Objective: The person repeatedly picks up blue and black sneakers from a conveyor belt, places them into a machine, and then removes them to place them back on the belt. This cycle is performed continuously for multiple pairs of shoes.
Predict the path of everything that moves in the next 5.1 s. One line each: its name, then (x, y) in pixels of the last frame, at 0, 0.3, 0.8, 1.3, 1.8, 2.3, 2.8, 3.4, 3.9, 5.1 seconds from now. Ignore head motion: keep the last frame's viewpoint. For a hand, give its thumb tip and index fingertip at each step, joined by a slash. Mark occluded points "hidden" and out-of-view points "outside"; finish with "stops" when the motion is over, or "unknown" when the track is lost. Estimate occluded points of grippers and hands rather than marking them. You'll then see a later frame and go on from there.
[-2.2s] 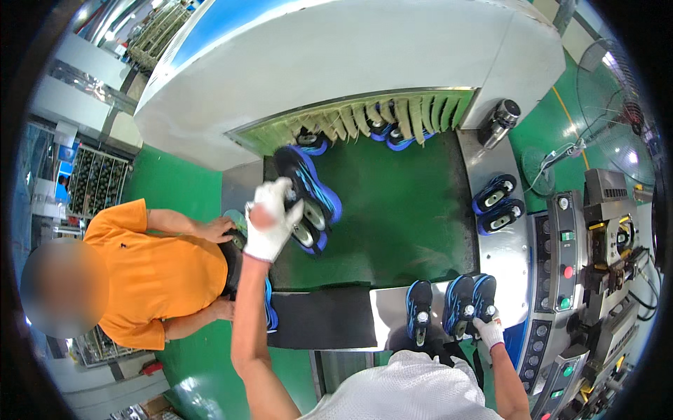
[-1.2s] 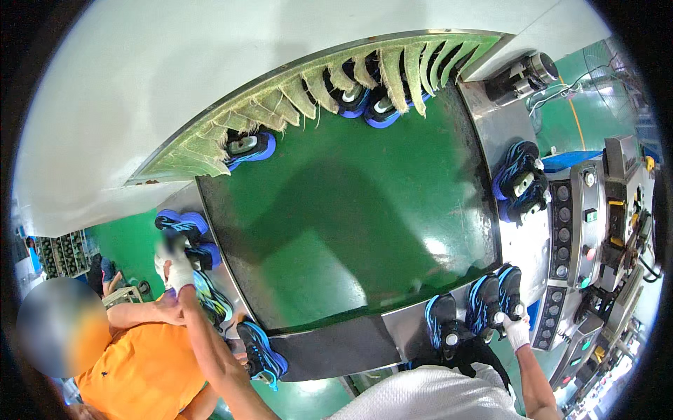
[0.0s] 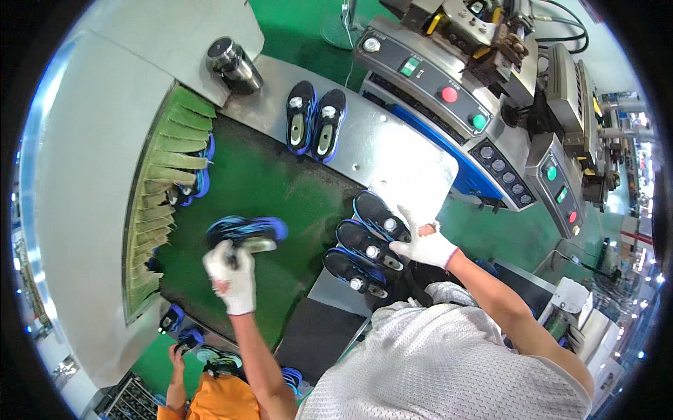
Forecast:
black and blue sneaker: (247, 233) (449, 185) (584, 216) (589, 241) (596, 194) (555, 123) (575, 127) stops
black and blue sneaker: (382, 217) (382, 217) (382, 217) (382, 217) (382, 217) (382, 217) (382, 217) (378, 206) (476, 213) (562, 347)
black and blue sneaker: hidden hidden (618, 151) (573, 121) (588, 134) (443, 195) (406, 201) (402, 191) (504, 235) (539, 383)
left hand: (240, 252)/(227, 243) (465, 231)/(468, 212) (581, 160)/(589, 138) (566, 127)/(558, 109) (581, 137)/(572, 117) (449, 212)/(422, 222) (427, 229)/(403, 225) (399, 216)/(369, 210) (466, 228)/(448, 199) (499, 251)/(496, 241)
right hand: (395, 246)/(402, 210) (442, 235)/(456, 193) (576, 237)/(570, 217) (585, 256)/(580, 242) (596, 207)/(591, 203) (551, 112)/(551, 119) (531, 148)/(545, 124) (405, 213)/(411, 188) (496, 236)/(484, 242) (534, 296)/(538, 290)

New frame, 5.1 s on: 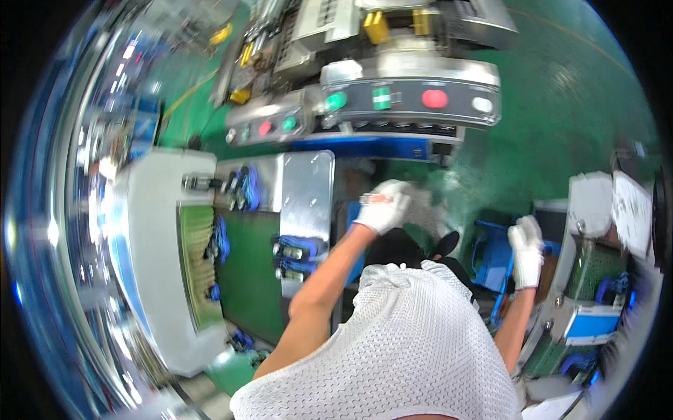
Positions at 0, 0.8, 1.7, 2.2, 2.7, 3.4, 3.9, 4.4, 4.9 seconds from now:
black and blue sneaker: (298, 270) (291, 253) (258, 193) stops
black and blue sneaker: (299, 248) (299, 234) (270, 191) stops
black and blue sneaker: (205, 243) (205, 243) (219, 245) (271, 253) (245, 160) (306, 50) (236, 55) (279, 44) (276, 45)
black and blue sneaker: (259, 46) (259, 46) (259, 46) (259, 46) (259, 46) (263, 53) (203, 116) (281, 275) (302, 284)
left hand: (404, 205)/(403, 196) (311, 258)/(293, 263) (224, 246)/(215, 249) (276, 256)/(270, 261) (249, 165)/(241, 145) (267, 50)/(255, 51) (205, 127)/(191, 127) (285, 277)/(276, 286) (313, 283)/(302, 295)
right hand: (520, 230)/(533, 218) (311, 257)/(321, 243) (348, 187)/(359, 177) (343, 204)/(352, 194) (267, 163)/(272, 157) (309, 59)/(321, 62) (248, 58)/(253, 55) (279, 53)/(283, 50) (262, 42)/(267, 38)

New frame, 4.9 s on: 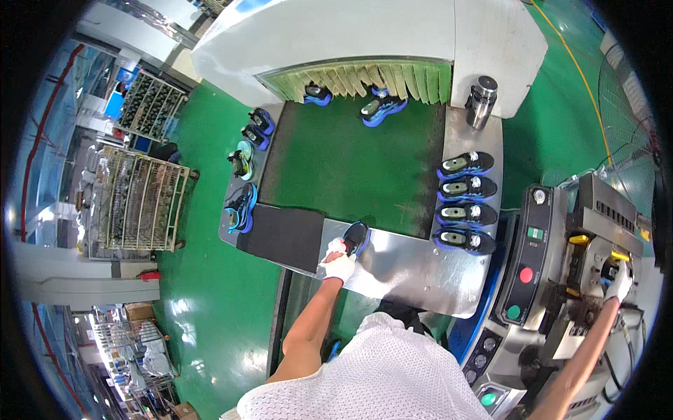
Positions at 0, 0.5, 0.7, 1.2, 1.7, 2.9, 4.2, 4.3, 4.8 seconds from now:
black and blue sneaker: hidden hidden hidden hidden hidden outside (460, 302) (459, 296) (445, 272)
black and blue sneaker: (317, 96) (317, 96) (317, 96) (320, 99) (341, 157) outside (539, 419) outside hidden
left hand: (353, 256)/(341, 240) (360, 232)/(353, 215) (345, 173)/(336, 162) (314, 93)/(308, 92) (338, 157)/(338, 157) outside/(551, 409) (434, 288)/(439, 262) (434, 288)/(439, 262) (456, 285)/(470, 259)
right hand: (622, 259)/(623, 261) (515, 323)/(550, 309) (499, 337)/(533, 331) (439, 372)/(463, 372) (412, 317)/(435, 315) outside (547, 411)/(541, 412) (544, 416)/outside (470, 354)/(501, 360)

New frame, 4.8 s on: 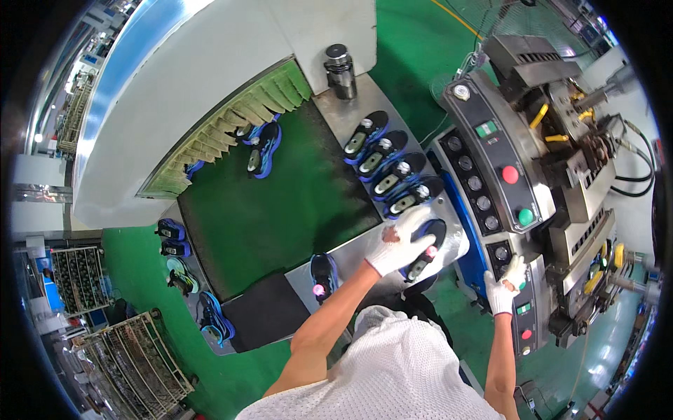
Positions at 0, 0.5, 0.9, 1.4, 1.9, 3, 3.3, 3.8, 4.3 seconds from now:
black and blue sneaker: (424, 250) (421, 238) (496, 328) outside outside hidden hidden hidden hidden
black and blue sneaker: (413, 197) (409, 190) (457, 276) outside outside hidden hidden hidden hidden
left hand: (432, 241)/(425, 211) (407, 208)/(403, 182) (444, 285)/(449, 257) (491, 417)/(509, 406) outside (273, 166)/(255, 160) (279, 166)/(260, 159) (263, 308)/(247, 303) (267, 334)/(257, 335)
right hand: (489, 275)/(517, 256) (413, 249)/(432, 247) (467, 314)/(473, 308) outside outside (465, 299)/(467, 301) (457, 270)/(460, 273) (448, 264)/(451, 259) (418, 276)/(418, 260)

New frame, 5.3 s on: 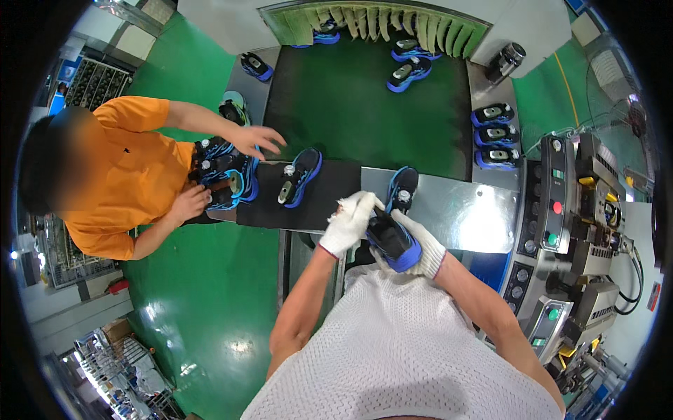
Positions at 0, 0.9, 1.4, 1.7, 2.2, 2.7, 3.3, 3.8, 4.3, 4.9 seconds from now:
black and blue sneaker: (257, 66) (257, 66) (257, 66) (257, 66) (257, 66) (257, 66) (257, 66) (346, 222) (368, 224) (442, 343)
black and blue sneaker: (300, 176) (300, 176) (338, 165) (479, 266) outside outside hidden hidden hidden outside
black and blue sneaker: (390, 237) (413, 256) (470, 261) (469, 297) outside outside hidden hidden hidden outside
black and blue sneaker: hidden hidden hidden hidden hidden hidden (392, 255) (379, 239) (454, 262) outside
left hand: (369, 197)/(379, 209) (329, 192)/(311, 178) (331, 171)/(314, 156) (472, 261)/(477, 237) outside outside (387, 282)/(386, 272) (359, 239)/(346, 222) (382, 234)/(363, 217) (437, 392)/(457, 387)
right hand: (396, 211)/(376, 229) (427, 270)/(434, 257) (478, 278)/(478, 280) (471, 328)/(472, 331) outside outside (476, 353)/(485, 346) (368, 272)/(365, 260) (437, 295)/(447, 282) outside/(398, 416)

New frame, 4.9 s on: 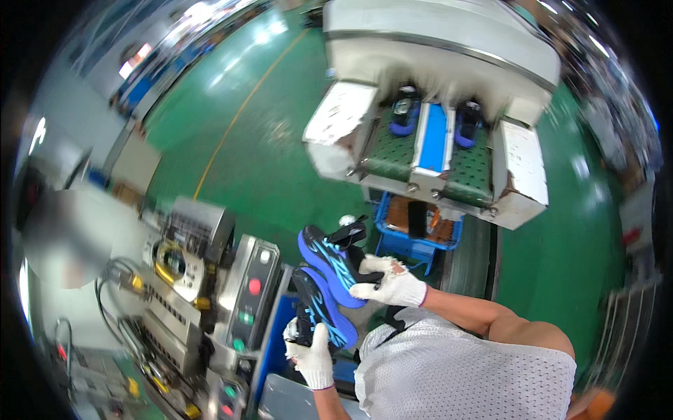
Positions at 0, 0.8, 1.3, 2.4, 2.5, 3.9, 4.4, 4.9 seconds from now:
black and blue sneaker: (322, 310) (350, 127) hidden hidden hidden (364, 122) hidden hidden
black and blue sneaker: (259, 347) (259, 347) (259, 347) (264, 410) (263, 407) (308, 112) (298, 112) hidden
black and blue sneaker: (335, 262) (443, 161) hidden hidden hidden (429, 140) hidden hidden
black and blue sneaker: hidden hidden (300, 398) (248, 384) (247, 382) (490, 144) hidden hidden
left hand: (322, 327)/(302, 320) (371, 156)/(352, 136) (295, 313)/(292, 315) (274, 407)/(269, 414) (272, 405)/(266, 413) (307, 104)/(296, 96) (316, 207)/(307, 200) outside
right hand: (352, 294)/(364, 278) (433, 203)/(451, 181) (268, 271)/(260, 263) (257, 383)/(259, 362) (255, 382)/(260, 361) (485, 157)/(500, 156) (353, 175)/(352, 161) (283, 295)/(278, 287)

